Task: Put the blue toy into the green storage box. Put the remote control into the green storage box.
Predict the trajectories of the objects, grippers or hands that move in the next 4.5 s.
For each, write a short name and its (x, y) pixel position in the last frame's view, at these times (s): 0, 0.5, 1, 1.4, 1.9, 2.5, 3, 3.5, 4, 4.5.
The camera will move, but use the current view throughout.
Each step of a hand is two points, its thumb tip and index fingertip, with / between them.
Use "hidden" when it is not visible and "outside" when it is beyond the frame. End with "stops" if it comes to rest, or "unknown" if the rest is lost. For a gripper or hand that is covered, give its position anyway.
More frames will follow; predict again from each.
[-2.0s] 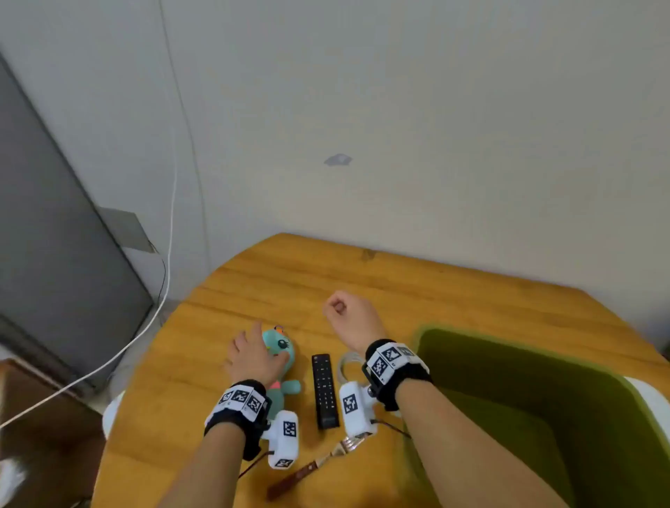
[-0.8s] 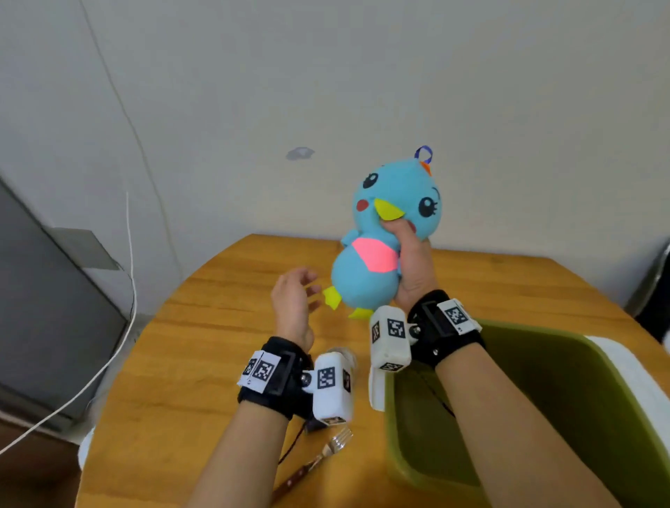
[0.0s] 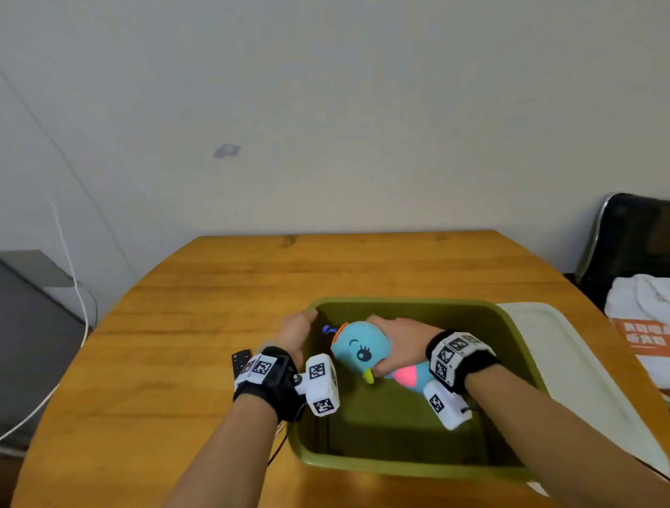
blue plush bird toy: (379, 357) (353, 368) (351, 364) (371, 365) stops
black remote control: (242, 366) (242, 366) (242, 366) (243, 370) (243, 376) (226, 285) (345, 266) (372, 344) (357, 415) (350, 405)
left hand: (317, 315)/(317, 320) (316, 311)/(308, 312) (314, 315)/(309, 315) (273, 314)/(283, 312) (263, 389)/(234, 390) (247, 287)/(237, 281) (308, 261)/(314, 253) (311, 313)/(313, 302) stops
right hand: (374, 376)/(367, 336) (360, 386)/(355, 342) (361, 380)/(349, 344) (345, 305)/(360, 319) (327, 259)/(343, 282) (286, 263)/(294, 275) (338, 249)/(336, 251) (382, 369)/(375, 337) (368, 431)/(372, 406) (355, 420)/(371, 403)

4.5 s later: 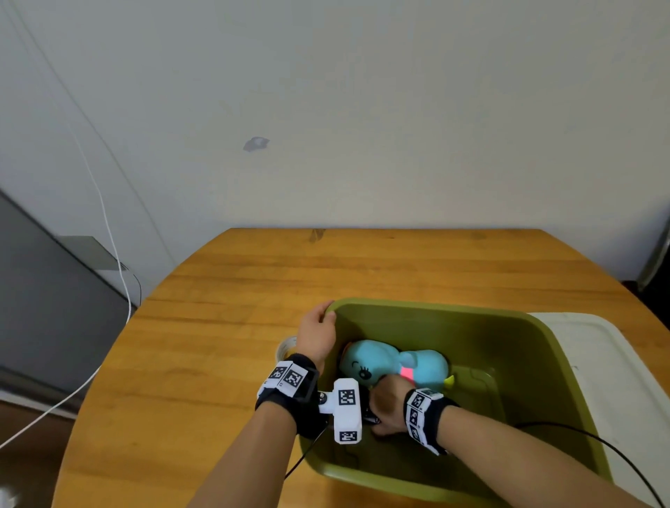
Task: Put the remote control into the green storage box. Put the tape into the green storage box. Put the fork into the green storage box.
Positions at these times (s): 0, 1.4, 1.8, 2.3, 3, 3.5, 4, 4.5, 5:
black remote control: (368, 411) (390, 416) stops
roll of clear tape: (287, 350) (286, 333) (278, 295) (359, 235) (442, 363) (469, 398) (474, 405) (483, 395) (483, 395)
fork with wooden handle: (186, 479) (186, 479) (186, 479) (186, 479) (186, 479) (186, 479) (186, 479) (186, 479) (201, 443)
left hand: (330, 312)/(331, 300) (290, 351)/(289, 364) (286, 306)/(292, 317) (345, 246)/(356, 243) (377, 282)/(383, 286) (381, 290)/(390, 302) (379, 282)/(388, 281) (266, 382)/(264, 395) (269, 428)/(263, 424)
right hand: (372, 427)/(391, 410) (371, 300)/(383, 323) (359, 291)/(368, 313) (369, 225)/(398, 213) (445, 399)/(428, 340) (459, 417)/(460, 359) (455, 400)/(475, 384) (382, 312)/(415, 327) (333, 300)/(356, 316)

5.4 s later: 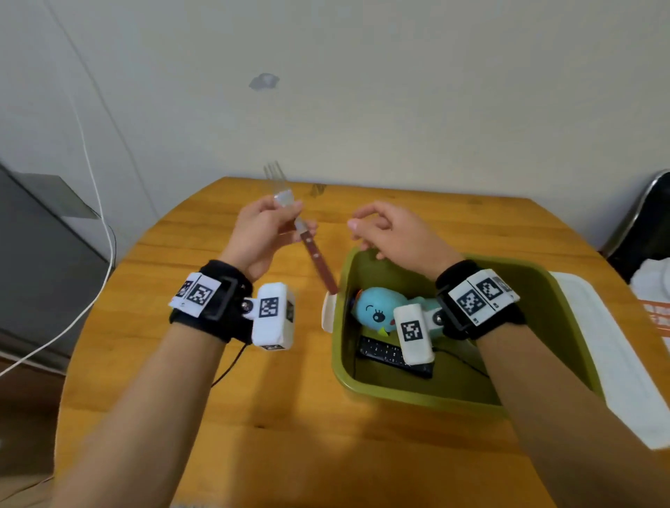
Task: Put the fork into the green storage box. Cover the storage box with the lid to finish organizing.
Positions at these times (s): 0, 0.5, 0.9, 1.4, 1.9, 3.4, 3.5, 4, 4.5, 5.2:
fork with wooden handle: (303, 229) (459, 274) (428, 352) (422, 367) (418, 379) (415, 384) stops
white box lid: (618, 351) (618, 351) (618, 351) (618, 351) (618, 351) (618, 351) (629, 342) (659, 335) outside (555, 300)
left hand: (303, 208)/(291, 210) (379, 260)/(384, 240) (354, 261)/(360, 240) (354, 257)/(361, 239) (353, 258)/(360, 239) (427, 250)/(416, 263) (427, 250)/(417, 263) (426, 250)/(418, 260) (431, 254)/(431, 248) (352, 225)/(350, 228)
right hand: (351, 223)/(352, 223) (424, 269)/(429, 269) (421, 364)/(421, 362) (413, 368)/(412, 369) (416, 366)/(422, 372) (573, 332)/(580, 338) (565, 338)/(574, 337) (572, 319)/(585, 325) (646, 214)/(669, 201) (463, 292)/(453, 272)

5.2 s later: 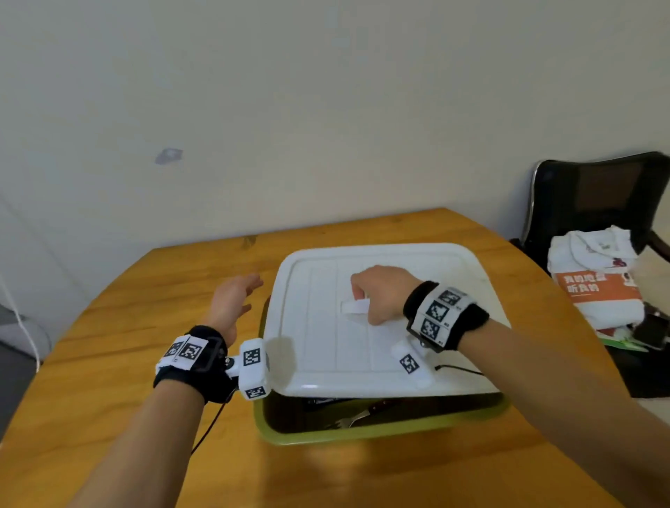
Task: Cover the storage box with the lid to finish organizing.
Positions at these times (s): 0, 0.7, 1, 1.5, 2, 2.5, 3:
white box lid: (380, 319) (373, 355) (375, 356) (385, 358) (395, 364) (392, 365) (388, 363)
left hand: (256, 276)/(260, 278) (286, 329)/(279, 344) (286, 326)/(275, 353) (283, 325)/(273, 351) (282, 339)/(279, 363) (277, 331)/(267, 350) (277, 330)/(270, 350)
right hand: (371, 315)/(361, 297) (370, 348)/(354, 336) (372, 346)/(353, 334) (429, 299)/(433, 281) (458, 324)/(481, 338) (461, 322)/(487, 329) (462, 320)/(489, 323)

